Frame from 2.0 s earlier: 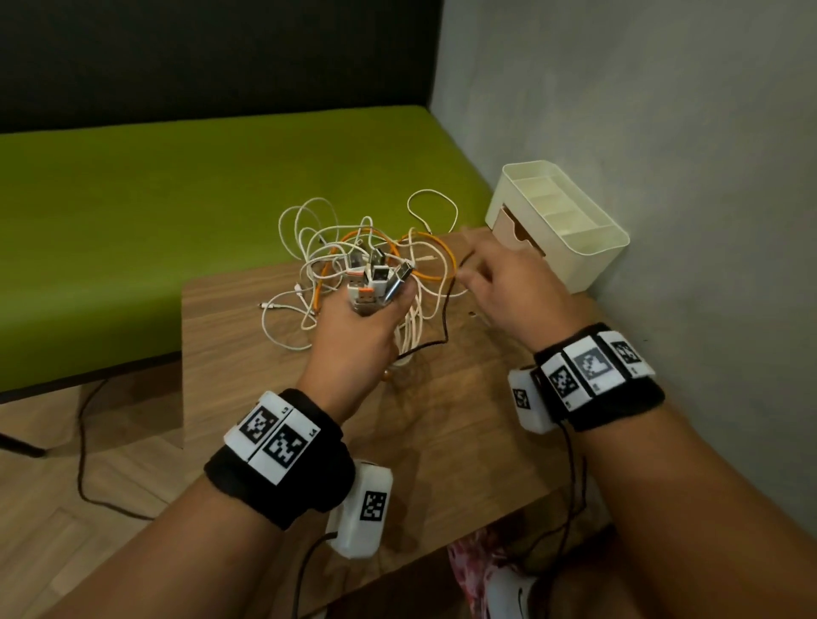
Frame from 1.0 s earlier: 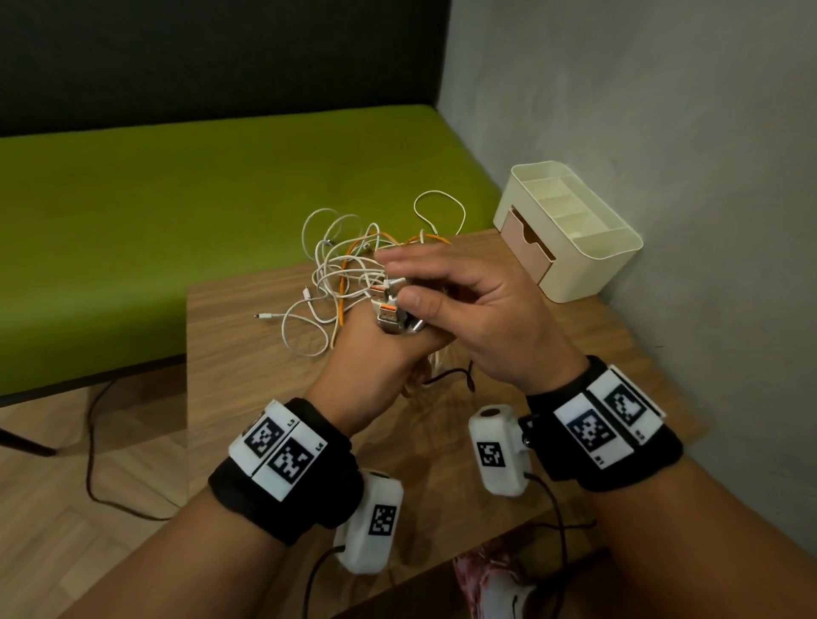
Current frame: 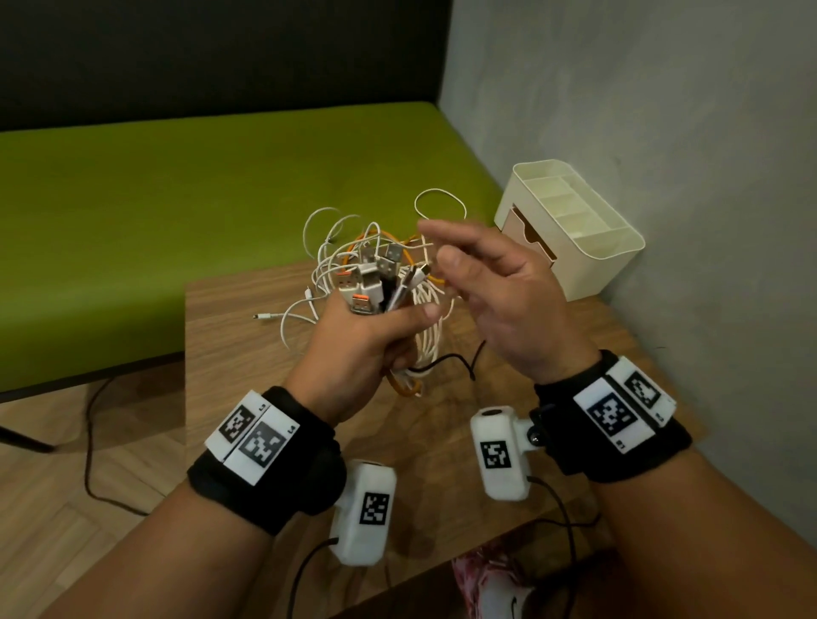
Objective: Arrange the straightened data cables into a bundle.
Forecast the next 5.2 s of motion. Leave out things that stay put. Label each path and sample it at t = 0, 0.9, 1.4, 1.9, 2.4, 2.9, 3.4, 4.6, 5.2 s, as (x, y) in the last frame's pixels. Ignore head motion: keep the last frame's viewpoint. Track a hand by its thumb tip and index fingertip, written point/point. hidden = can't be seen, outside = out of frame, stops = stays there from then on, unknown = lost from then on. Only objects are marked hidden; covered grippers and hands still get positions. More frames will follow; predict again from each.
bunch of white, orange and black data cables: (383, 281) (382, 287) (379, 284) (378, 279) (363, 268) (384, 298) (407, 302) (407, 272) (412, 280)
left hand: (439, 314)/(427, 303) (452, 332)/(439, 318) (447, 326)/(440, 315) (431, 329)/(426, 304) (411, 271)/(392, 278) (338, 221)/(318, 262) (408, 286)/(391, 294) (414, 292)/(427, 292) (430, 297)/(428, 318)
right hand: (431, 255)/(420, 224) (414, 283)/(394, 262) (403, 295)/(386, 257) (388, 309)/(392, 297) (381, 361)/(370, 286) (413, 331)/(434, 338) (440, 297)/(435, 291) (441, 291)/(430, 272) (427, 313)/(429, 242)

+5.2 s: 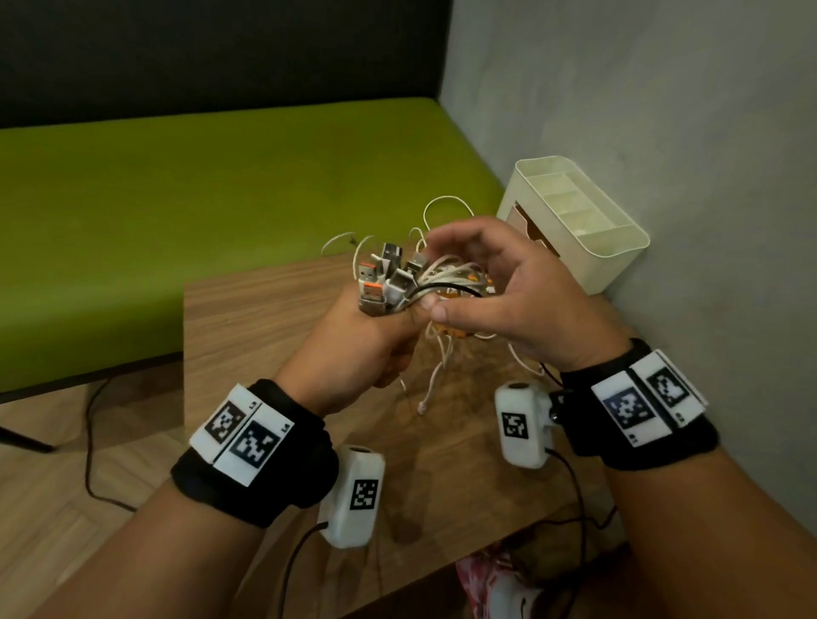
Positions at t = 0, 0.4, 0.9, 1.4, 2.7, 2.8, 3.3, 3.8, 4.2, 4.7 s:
bunch of white, orange and black data cables: (415, 281) (403, 268) (385, 254) (402, 266) (393, 253) (388, 255) (396, 267) (409, 272) (412, 275) (348, 246)
left hand: (434, 299)/(432, 321) (386, 259)/(362, 292) (368, 248)/(345, 277) (398, 274)/(386, 309) (405, 265)/(428, 258) (406, 265)/(428, 276) (426, 281)/(439, 270) (432, 287)/(447, 300) (448, 295)/(453, 297) (380, 248)/(380, 248)
right hand: (430, 315)/(432, 242) (435, 313)/(432, 283) (413, 303)/(448, 306) (420, 285)/(430, 235) (433, 250)/(415, 284) (420, 258)/(423, 308) (424, 269)/(429, 292) (440, 278)/(439, 316) (428, 267)/(461, 285) (418, 336)/(411, 312)

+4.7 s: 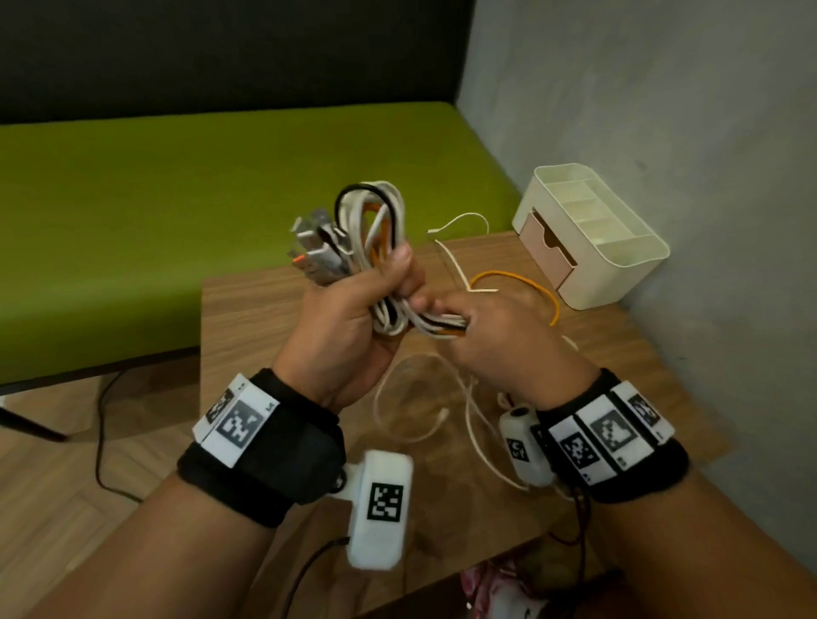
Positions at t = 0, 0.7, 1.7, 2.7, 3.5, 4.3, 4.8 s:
bunch of white, orange and black data cables: (370, 249) (360, 263) (285, 247) (330, 268) (369, 275) (453, 336) (442, 320)
left hand: (405, 251)/(406, 251) (385, 249)/(386, 273) (311, 245)/(314, 256) (364, 264)/(363, 285) (404, 284)/(407, 296) (483, 389)/(486, 379) (489, 359)/(479, 346)
right hand: (435, 340)/(428, 315) (423, 319)/(454, 264) (328, 268)/(375, 214) (460, 283)/(460, 282) (422, 256)/(406, 224) (449, 316)/(445, 304) (446, 309)/(439, 253)

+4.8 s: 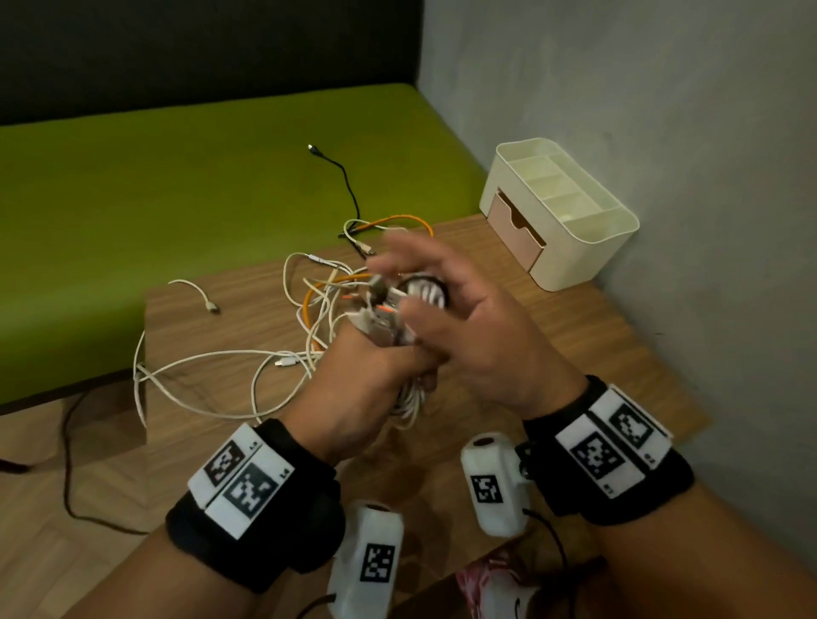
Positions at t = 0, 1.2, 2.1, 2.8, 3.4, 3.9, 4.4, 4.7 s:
bunch of white, orange and black data cables: (389, 316) (353, 305) (362, 316) (397, 310) (381, 305) (389, 315) (393, 322) (381, 307)
left hand: (446, 355)/(437, 341) (355, 262)/(358, 283) (373, 287)/(384, 281) (419, 312)/(438, 308) (417, 332)/(432, 327) (428, 359)/(437, 352) (432, 375)/(420, 361) (401, 359)/(365, 350)
right hand: (387, 305)/(378, 242) (411, 329)/(435, 242) (422, 315)/(424, 251) (403, 327)/(405, 247) (404, 335)/(420, 238) (424, 309)/(411, 304) (421, 341)/(394, 266) (431, 312)/(443, 297)

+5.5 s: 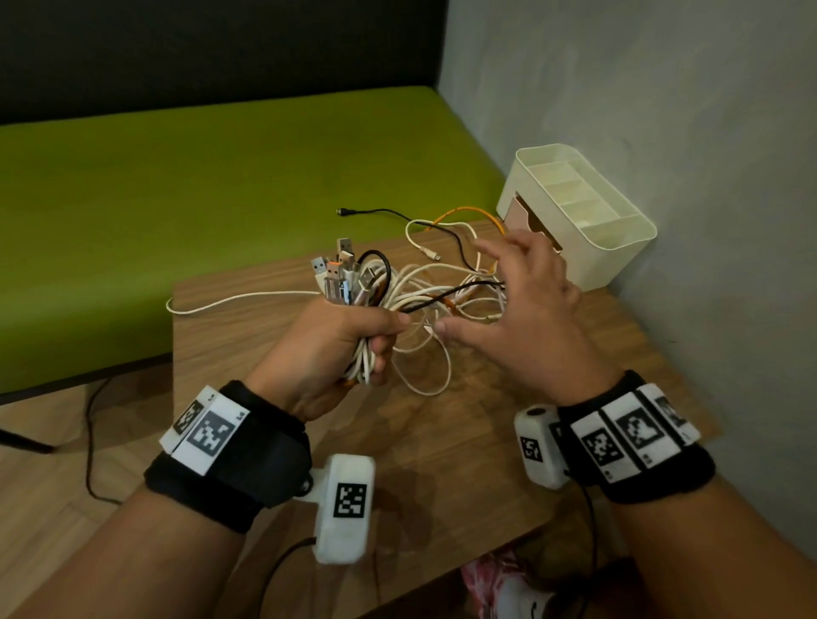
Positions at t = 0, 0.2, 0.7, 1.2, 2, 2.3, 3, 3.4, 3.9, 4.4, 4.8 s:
bunch of white, orange and black data cables: (389, 294) (388, 292) (393, 291) (384, 286) (402, 304) (400, 306) (326, 243) (373, 264) (387, 285) (369, 274) (360, 267)
left hand: (408, 326)/(385, 333) (409, 322)/(388, 329) (421, 325)/(390, 338) (407, 318)/(384, 334) (423, 345)/(395, 353) (426, 355)/(399, 355) (335, 251)/(361, 249) (403, 297)/(407, 263) (437, 325)/(434, 286) (403, 288)/(399, 279) (400, 284)/(400, 283)
right hand: (435, 322)/(472, 244) (431, 312)/(464, 330) (410, 330)/(406, 349) (416, 313)/(409, 329) (447, 316)/(439, 238) (430, 345)/(413, 309) (428, 279)/(442, 279) (416, 286)/(423, 303) (419, 335)/(428, 359) (390, 352)/(401, 318) (370, 375)/(390, 253)

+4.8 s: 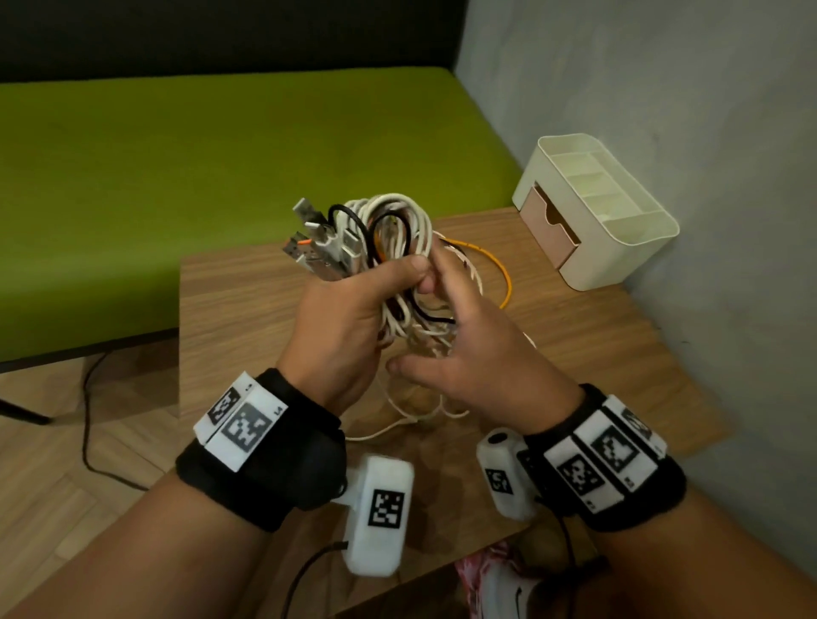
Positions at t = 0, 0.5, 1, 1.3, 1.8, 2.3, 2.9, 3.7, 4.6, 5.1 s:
bunch of white, orange and black data cables: (383, 249) (384, 257) (330, 262) (337, 262) (358, 274) (320, 252) (350, 262) (328, 256) (408, 290) (412, 290)
left hand: (425, 268)/(424, 268) (421, 270)/(400, 281) (350, 232)/(336, 252) (356, 236)/(343, 253) (382, 251)/(371, 277) (330, 224)/(315, 244) (383, 250)/(376, 273) (354, 243)/(349, 251) (434, 296)/(432, 304) (437, 307)/(442, 309)
right hand: (388, 360)/(413, 235) (425, 327)/(436, 319) (421, 323)/(422, 319) (392, 338)/(401, 364) (394, 329)/(425, 317) (489, 339)/(489, 341) (396, 349)/(407, 256) (417, 359)/(421, 244) (444, 298)/(468, 252) (437, 298)/(466, 237)

